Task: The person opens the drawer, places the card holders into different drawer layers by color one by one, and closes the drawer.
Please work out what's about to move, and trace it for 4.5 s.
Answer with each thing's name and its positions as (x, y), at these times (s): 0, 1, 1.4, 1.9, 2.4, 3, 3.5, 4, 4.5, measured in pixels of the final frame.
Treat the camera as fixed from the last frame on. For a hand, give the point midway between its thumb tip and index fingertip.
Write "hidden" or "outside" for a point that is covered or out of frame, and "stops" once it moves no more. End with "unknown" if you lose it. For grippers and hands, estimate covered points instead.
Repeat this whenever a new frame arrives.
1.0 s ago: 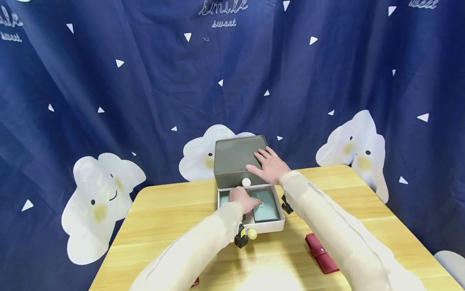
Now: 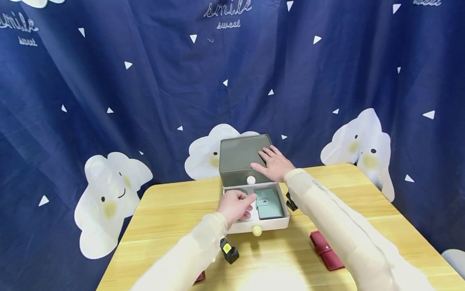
left hand: (253, 200) (249, 229) (254, 235) (258, 235) (260, 233) (260, 229) (260, 225) (261, 222) (259, 216)

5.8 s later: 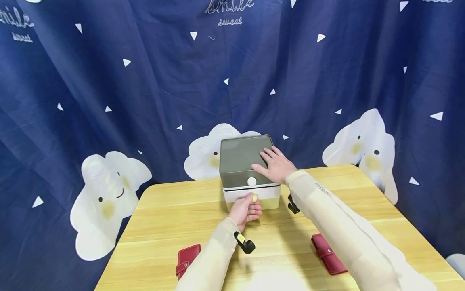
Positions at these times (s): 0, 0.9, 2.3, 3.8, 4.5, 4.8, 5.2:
yellow drawer with gray knob: (263, 205) (263, 205) (253, 203) (254, 203) (255, 209) (255, 212) (257, 215)
left hand: (256, 200) (257, 209) (256, 210) (257, 210) (259, 218) (259, 222) (261, 231)

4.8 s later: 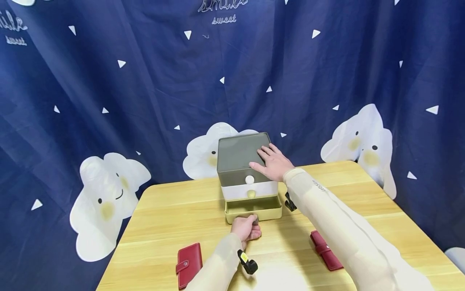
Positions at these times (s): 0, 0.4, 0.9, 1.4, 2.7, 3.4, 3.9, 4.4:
yellow drawer with gray knob: (253, 210) (255, 213) (255, 215) (256, 218) stops
left hand: (258, 221) (259, 229) (260, 234) (261, 241) (255, 247) (229, 229) (201, 231) (191, 246)

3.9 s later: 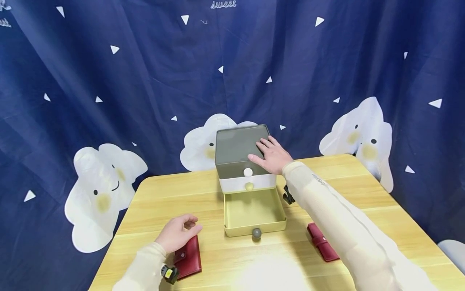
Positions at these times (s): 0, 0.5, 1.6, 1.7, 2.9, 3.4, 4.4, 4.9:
left hand: (199, 224) (189, 239) (189, 254) (189, 254) (187, 253) (189, 249) (188, 241) (186, 238)

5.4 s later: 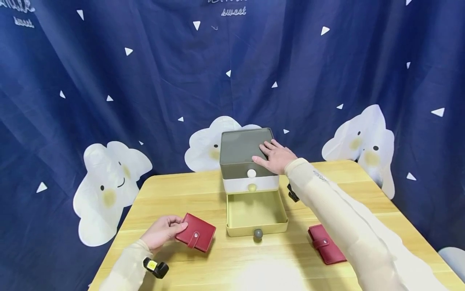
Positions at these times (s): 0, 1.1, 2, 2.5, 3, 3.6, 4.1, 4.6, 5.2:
red card holder: (195, 232) (226, 213) (248, 206) (252, 207) (255, 205) (257, 204) (259, 203) (262, 202) (263, 201)
left hand: (185, 227) (215, 205) (237, 201) (243, 203) (246, 203) (252, 206) stops

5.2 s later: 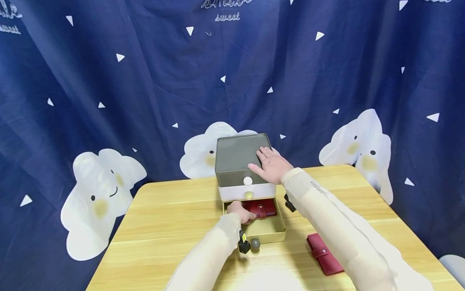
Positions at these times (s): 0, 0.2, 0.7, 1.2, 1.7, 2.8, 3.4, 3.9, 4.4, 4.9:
left hand: (250, 214) (249, 213) (250, 212) (250, 211) (250, 210) (250, 214) (239, 206) (223, 183) (233, 163) (237, 157)

